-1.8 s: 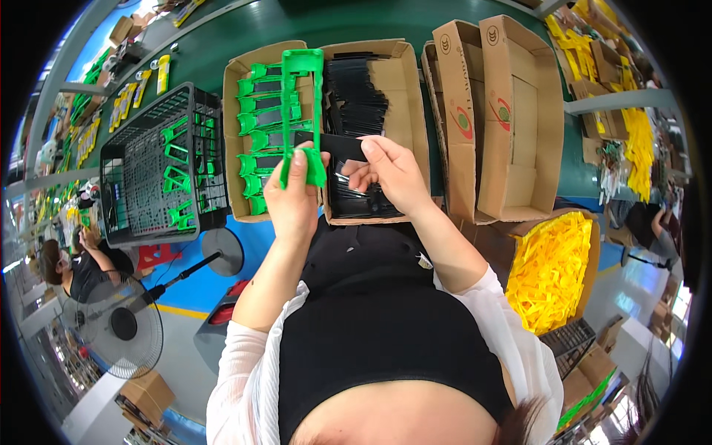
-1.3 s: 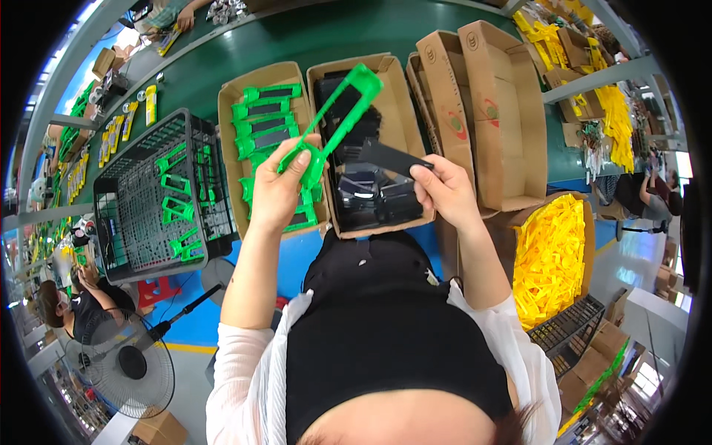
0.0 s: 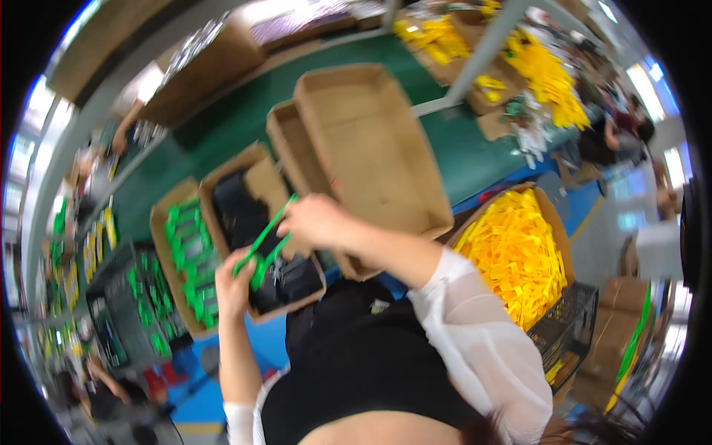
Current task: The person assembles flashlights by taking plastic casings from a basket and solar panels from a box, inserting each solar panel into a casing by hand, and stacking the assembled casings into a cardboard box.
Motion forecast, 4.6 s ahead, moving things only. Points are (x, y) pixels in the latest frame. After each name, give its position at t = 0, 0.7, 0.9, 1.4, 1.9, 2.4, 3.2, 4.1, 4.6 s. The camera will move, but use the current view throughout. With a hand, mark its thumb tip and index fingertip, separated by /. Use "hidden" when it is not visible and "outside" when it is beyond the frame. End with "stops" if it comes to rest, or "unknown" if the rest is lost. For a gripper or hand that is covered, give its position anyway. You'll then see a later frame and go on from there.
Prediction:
green plastic flashlight casing: (265, 243) (260, 230) (261, 239) (268, 241) (259, 258) (237, 295) (115, 310) (129, 282) (183, 265)
black rectangular solar panel: hidden (265, 224) (267, 235) (271, 239) (250, 267) (231, 294) (103, 314) (112, 286) (181, 265)
left hand: (254, 263)/(255, 253) (257, 238)/(257, 227) (253, 255)/(256, 246) (251, 248)/(247, 248) (265, 260)/(258, 260) (256, 289)/(253, 292) (138, 278)/(141, 286) (154, 259)/(156, 271) (206, 254)/(202, 251)
right hand: (287, 229)/(287, 228) (289, 211)/(314, 200) (284, 224)/(310, 188) (270, 238)/(291, 226) (271, 249)/(281, 243) (257, 308)/(251, 276) (170, 333)/(177, 310) (183, 313)/(200, 297) (258, 275)/(266, 267)

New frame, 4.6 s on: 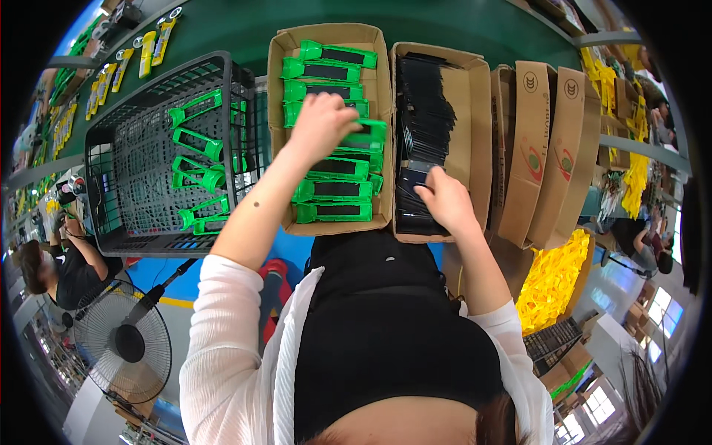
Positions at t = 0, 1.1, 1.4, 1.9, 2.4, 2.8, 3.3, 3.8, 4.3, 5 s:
green plastic flashlight casing: (350, 136) (329, 146) stops
black rectangular solar panel: (358, 137) (343, 142) stops
green plastic flashlight casing: (196, 107) (151, 120) (265, 148) (327, 146) (315, 130) (354, 172) (346, 208) (354, 197) (266, 133) (315, 128)
black rectangular solar panel: hidden hidden hidden hidden (421, 166) (428, 178) (434, 210) (442, 202) (366, 170) (336, 158)
left hand: (358, 128)/(349, 121) (161, 130)/(165, 119) (237, 153)/(286, 146) (294, 147)/(353, 149) (293, 142)/(347, 131) (303, 183)/(292, 143) (271, 187)/(261, 184) (274, 184)/(282, 174) (260, 177)/(286, 178) (290, 172)/(309, 154)
right hand: (420, 189)/(433, 184) (418, 184)/(432, 178) (406, 192)/(420, 181) (431, 157)/(443, 156) (421, 146)/(412, 139) (412, 156)/(411, 141) (405, 204)/(415, 204) (408, 178)/(417, 165) (362, 167)/(354, 160) (345, 166)/(355, 134)

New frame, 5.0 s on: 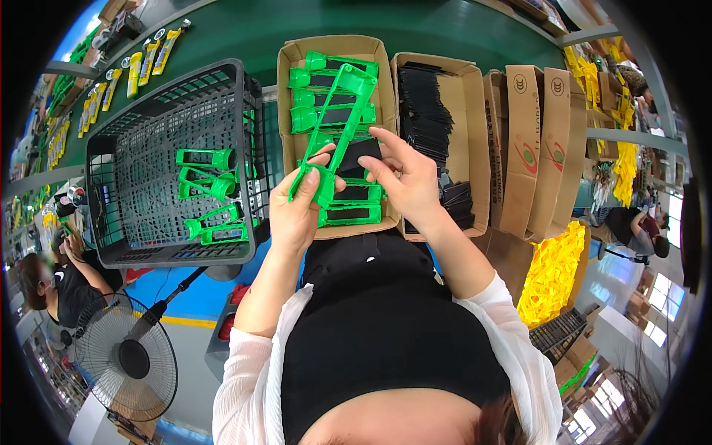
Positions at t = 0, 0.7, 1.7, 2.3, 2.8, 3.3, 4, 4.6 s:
green plastic flashlight casing: (333, 131) (341, 159) (359, 146) (277, 121) (291, 128) (359, 193) (357, 191) (378, 198)
black rectangular solar panel: (354, 158) (355, 190) (362, 177) (387, 180) (388, 189) (372, 194) (365, 188) (383, 197)
left hand: (313, 170)/(328, 155) (310, 186)/(323, 175) (330, 178)/(339, 164) (281, 160)/(289, 176) (307, 174)/(307, 207) (337, 191)/(345, 183) (335, 191)/(341, 184) (370, 202)/(359, 198)
right hand: (363, 165)/(370, 137) (382, 181)/(375, 177) (378, 169)/(377, 177) (419, 184)/(419, 184) (424, 188)/(425, 193) (404, 189)/(414, 192) (392, 174)/(414, 166) (372, 208)/(397, 180)

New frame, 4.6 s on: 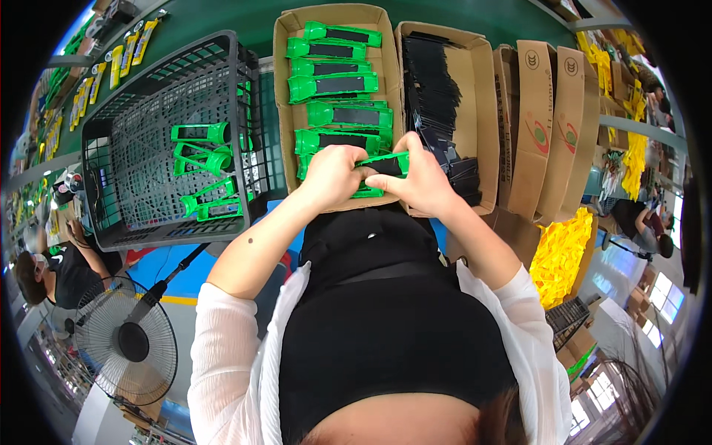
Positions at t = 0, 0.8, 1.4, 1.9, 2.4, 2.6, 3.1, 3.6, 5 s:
green plastic flashlight casing: (378, 169) (369, 129) (334, 117) stops
black rectangular solar panel: (384, 168) (371, 128) (334, 116) stops
green plastic flashlight casing: (200, 132) (200, 132) (189, 127) (331, 165) (306, 111) (260, 114) (331, 115) (356, 107) (357, 163)
black rectangular solar panel: hidden hidden hidden (451, 132) (426, 131) (374, 144) (402, 168) (370, 163) (369, 160)
left hand: (371, 174)/(359, 171) (365, 127)/(359, 122) (207, 138)/(199, 124) (278, 167)/(260, 176) (277, 150)/(271, 136) (262, 147)/(279, 148) (309, 150)/(347, 142) (323, 137)/(340, 126) (333, 165)/(338, 155)
right hand: (373, 180)/(400, 152) (429, 160)/(446, 142) (445, 138)/(452, 134) (447, 131)/(420, 121) (413, 136)/(403, 129) (374, 170)/(369, 161) (373, 173)/(381, 171) (375, 152)/(374, 142) (391, 155)/(410, 160)

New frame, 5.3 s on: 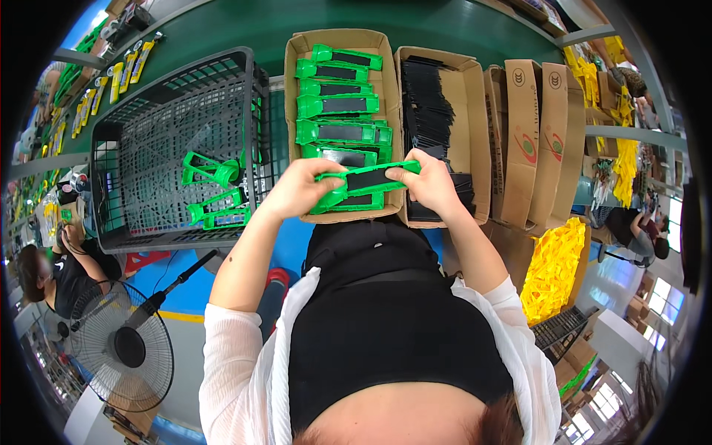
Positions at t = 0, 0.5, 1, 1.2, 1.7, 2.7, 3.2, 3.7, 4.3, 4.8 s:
green plastic flashlight casing: (365, 181) (369, 154) (315, 73) (326, 84) stops
black rectangular solar panel: (372, 178) (377, 155) (358, 123) (351, 111) (333, 84) stops
green plastic flashlight casing: (210, 168) (210, 168) (210, 168) (210, 168) (198, 141) (362, 137) (346, 180) (347, 179) (351, 171) (361, 176)
black rectangular solar panel: hidden hidden hidden hidden (380, 142) (375, 152) (364, 176) (360, 174) (357, 168) (363, 175)
left hand: (345, 184)/(343, 174) (361, 149)/(352, 143) (323, 83)/(325, 68) (238, 136)/(220, 129) (204, 181)/(209, 174) (339, 168)/(348, 160) (326, 184)/(330, 176) (328, 181)/(330, 177) (326, 178)/(330, 169) (355, 182)/(341, 179)
right hand: (388, 173)/(405, 172) (390, 170)/(399, 157) (437, 166)/(438, 154) (436, 163)/(445, 160) (382, 146)/(378, 140) (391, 145)/(393, 146) (381, 173)/(392, 179) (377, 168)/(388, 171) (376, 162)/(404, 153) (370, 175)/(388, 170)

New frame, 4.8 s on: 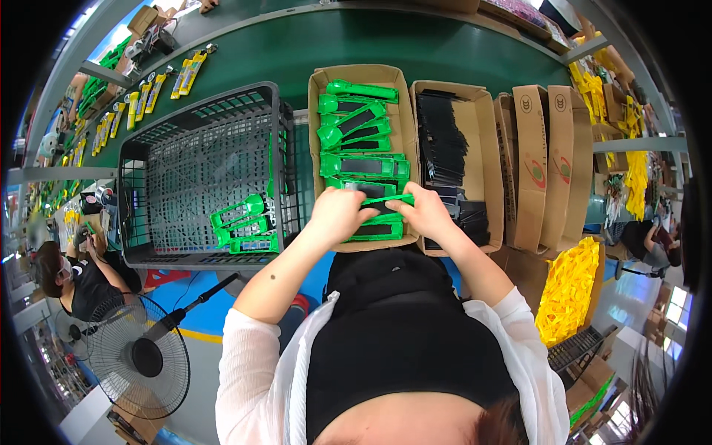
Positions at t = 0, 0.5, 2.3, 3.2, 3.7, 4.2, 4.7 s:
green plastic flashlight casing: (380, 207) (344, 169) (347, 141) stops
black rectangular solar panel: (383, 207) (349, 160) (357, 143) stops
green plastic flashlight casing: (238, 211) (238, 211) (309, 235) (348, 233) (284, 207) (373, 179) (375, 204)
black rectangular solar panel: hidden hidden hidden (382, 141) (385, 152) (397, 196) (391, 199)
left hand: (375, 213)/(361, 210) (356, 152)/(358, 167) (281, 194)/(289, 155) (358, 183)/(381, 158) (294, 174)/(300, 153) (349, 187)/(354, 179) (355, 199)/(360, 193)
right hand: (389, 206)/(406, 201) (441, 176)/(413, 177) (450, 198)/(452, 193) (362, 187)/(392, 140) (396, 171)/(385, 164) (410, 194)/(420, 200) (403, 194)/(416, 199)

